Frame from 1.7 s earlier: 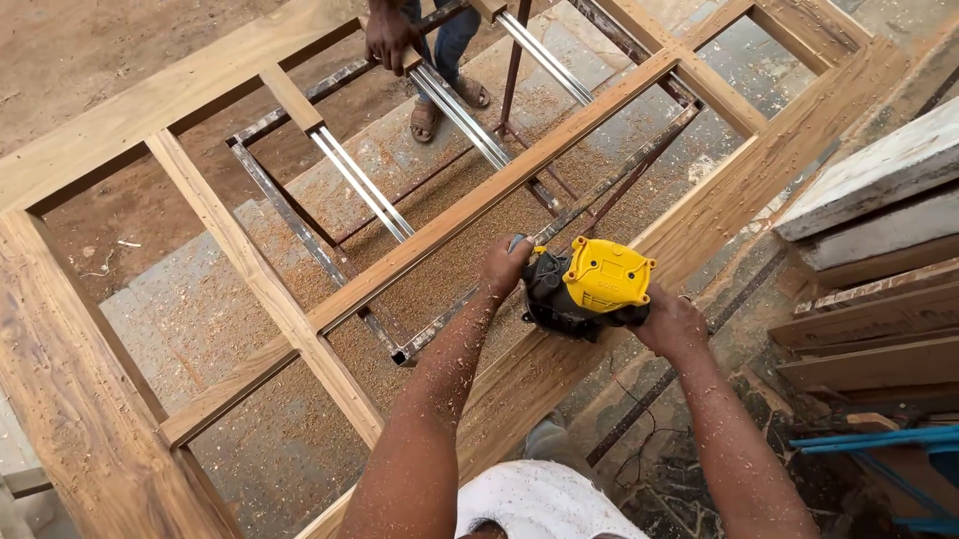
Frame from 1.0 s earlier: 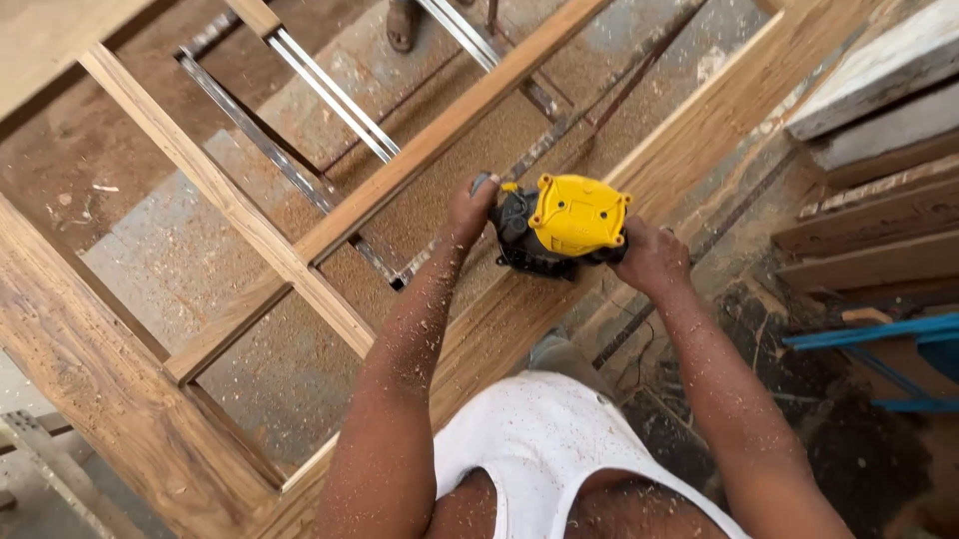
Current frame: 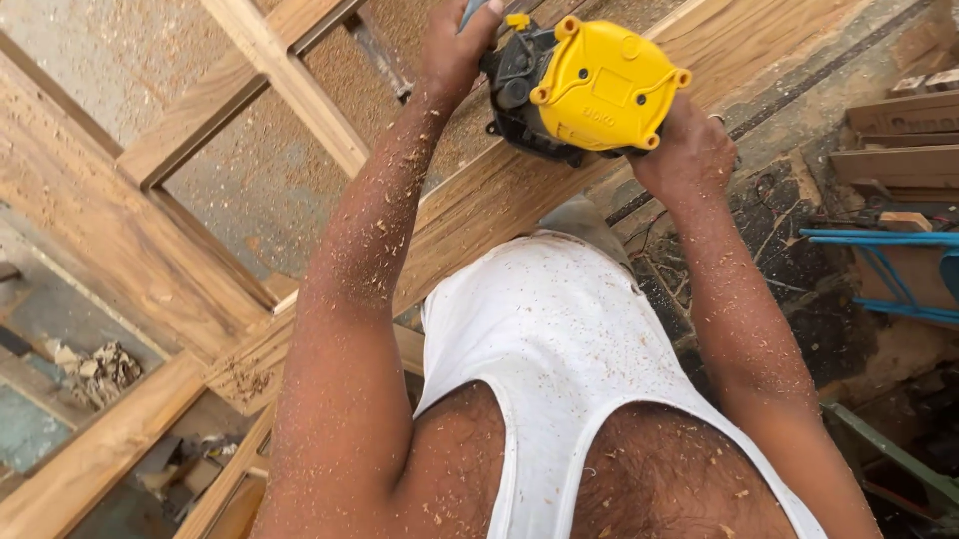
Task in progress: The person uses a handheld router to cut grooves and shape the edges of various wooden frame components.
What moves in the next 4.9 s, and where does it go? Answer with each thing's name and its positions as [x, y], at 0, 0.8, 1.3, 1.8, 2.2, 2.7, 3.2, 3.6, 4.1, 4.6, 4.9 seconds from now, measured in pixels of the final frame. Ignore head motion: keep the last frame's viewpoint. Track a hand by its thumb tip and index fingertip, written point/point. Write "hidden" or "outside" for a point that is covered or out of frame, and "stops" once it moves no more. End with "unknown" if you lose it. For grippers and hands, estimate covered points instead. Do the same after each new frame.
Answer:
yellow and black handheld router: [586, 90] [515, 148] [484, 162] [455, 178] [433, 196] [422, 184] [383, 207] [356, 220] [356, 220] [354, 208] [411, 220]
left hand: [491, 13]/[488, 32] [427, 78]/[426, 99] [390, 101]/[393, 120] [357, 129]/[367, 143] [333, 157]/[344, 169] [316, 150]/[328, 159] [281, 181]/[294, 186] [259, 196]/[278, 192] [260, 198]/[275, 192] [255, 193]/[274, 195] [287, 219]/[292, 208]
right hand: [618, 142]/[658, 108] [575, 175]/[597, 159] [552, 185]/[568, 160] [536, 196]/[548, 170] [517, 201]/[528, 179] [497, 193]/[517, 177] [470, 205]/[481, 181] [460, 211]/[465, 187] [451, 207]/[466, 181] [447, 194]/[444, 161] [488, 174]/[498, 148]

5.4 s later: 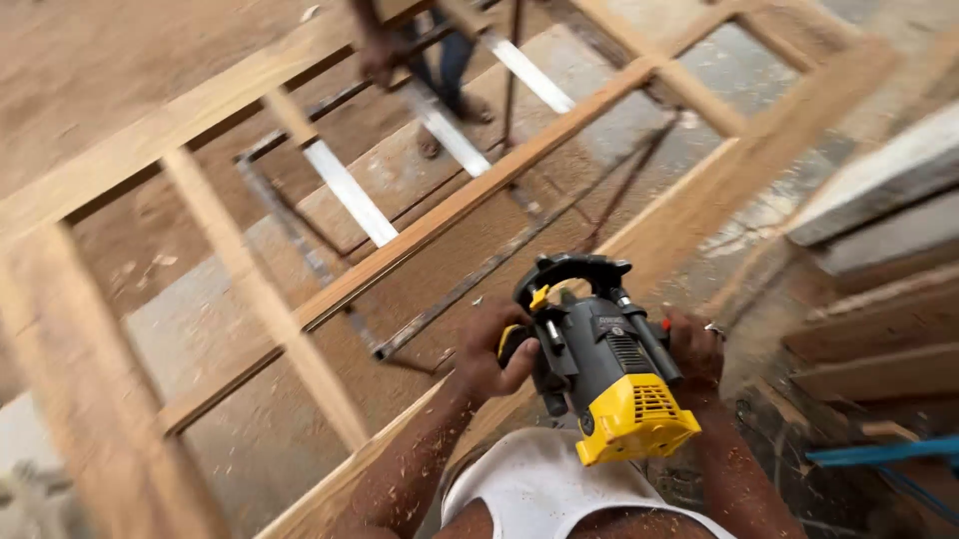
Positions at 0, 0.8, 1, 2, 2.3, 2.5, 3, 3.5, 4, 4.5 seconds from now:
yellow and black handheld router: [607, 359] [836, 124] [872, 56] [820, 33] [831, 24] [829, 24] [823, 27] [836, 14] [830, 17] [829, 35]
left hand: [529, 344]/[524, 323] [770, 92]/[761, 76] [804, 24]/[794, 13] [750, 56]/[745, 72] [775, 48]/[761, 62] [771, 45]/[759, 60] [767, 47]/[757, 62] [786, 35]/[764, 51] [782, 39]/[747, 56] [786, 49]/[749, 66]
right hand: [639, 323]/[659, 300] [894, 111]/[916, 94] [929, 47]/[950, 24] [860, 13]/outside [858, 11]/outside [857, 11]/outside [850, 2]/outside [858, 7]/outside [857, 16]/outside [863, 28]/[858, 1]

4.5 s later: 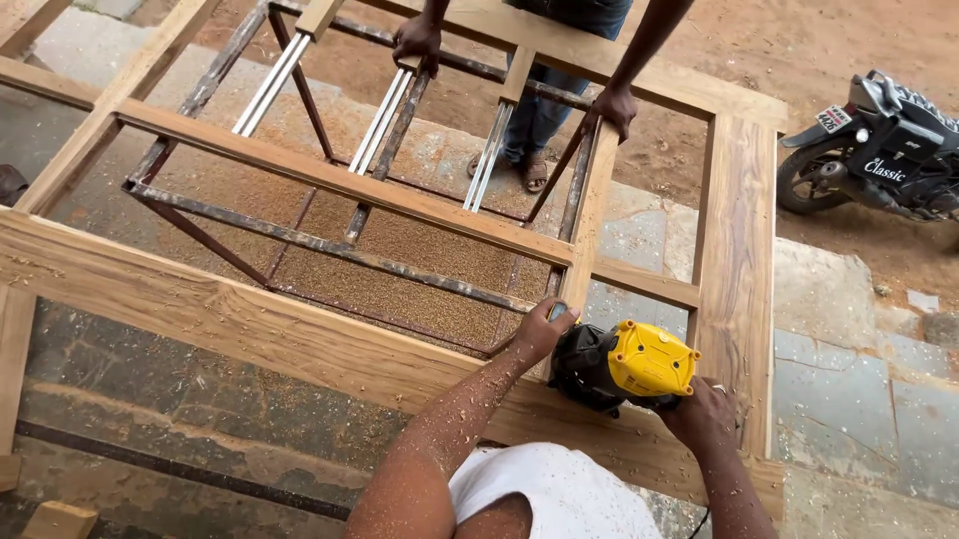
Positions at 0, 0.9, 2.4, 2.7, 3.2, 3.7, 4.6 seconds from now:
yellow and black handheld router: [625, 364] [633, 369] [618, 382] [620, 383] [619, 384] [614, 387] [615, 393]
left hand: [576, 310]/[564, 303] [579, 310]/[565, 304] [573, 332]/[559, 333] [574, 332]/[559, 334] [573, 333]/[557, 338] [570, 335]/[555, 339] [572, 341]/[556, 345]
right hand: [656, 406]/[677, 385] [660, 406]/[682, 381] [652, 407]/[674, 387] [651, 408]/[673, 389] [649, 412]/[674, 387] [645, 415]/[668, 392] [646, 422]/[668, 404]

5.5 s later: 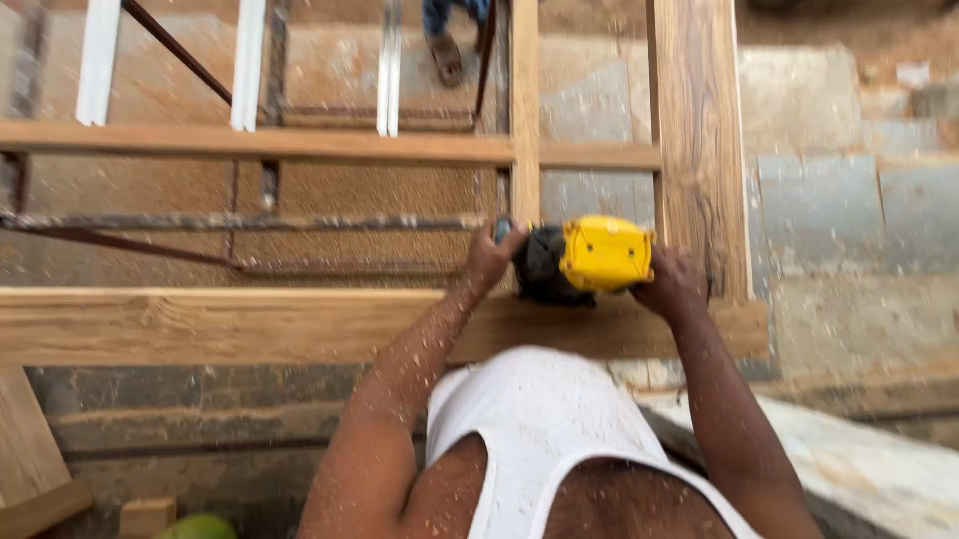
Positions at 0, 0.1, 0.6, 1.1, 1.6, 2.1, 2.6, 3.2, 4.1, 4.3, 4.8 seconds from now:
yellow and black handheld router: [586, 260] [587, 246] [599, 234] [606, 264] [588, 271] [600, 271] stops
left hand: [522, 229]/[517, 234] [521, 213]/[514, 214] [522, 203]/[515, 195] [535, 237]/[532, 245] [523, 237]/[515, 242] [535, 236]/[525, 242] stops
right hand: [628, 279]/[642, 248] [630, 260]/[643, 235] [638, 247]/[652, 228] [648, 272]/[658, 241] [623, 285]/[640, 258] [634, 288]/[652, 256] stops

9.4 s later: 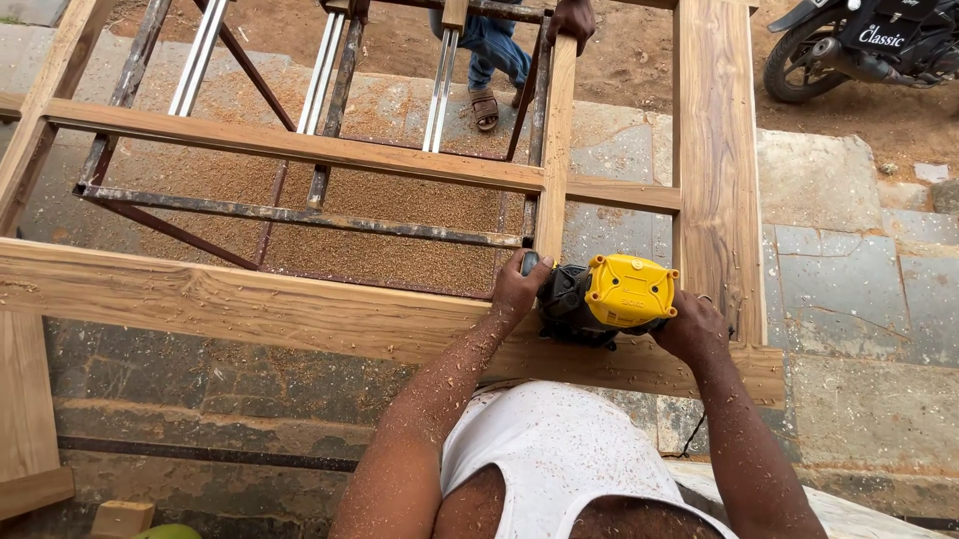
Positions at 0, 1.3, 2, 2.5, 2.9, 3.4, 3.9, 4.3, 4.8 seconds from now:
yellow and black handheld router: [608, 298] [627, 268] [620, 289] [624, 296] [610, 310] [598, 317] [590, 325] [581, 320] [567, 284]
left hand: [550, 260]/[540, 268] [558, 232]/[546, 229] [553, 258]/[544, 266] [557, 267]/[547, 269] [541, 285]/[535, 287] [528, 293]/[521, 294] [524, 296]/[517, 295] [517, 289]/[513, 292] [501, 251]/[498, 257]
right hand: [643, 321]/[666, 298] [667, 282]/[679, 266] [659, 310]/[676, 291] [665, 317]/[680, 292] [656, 320]/[664, 291] [645, 319]/[653, 296] [639, 330]/[652, 315] [637, 323]/[643, 312] [623, 286]/[629, 274]

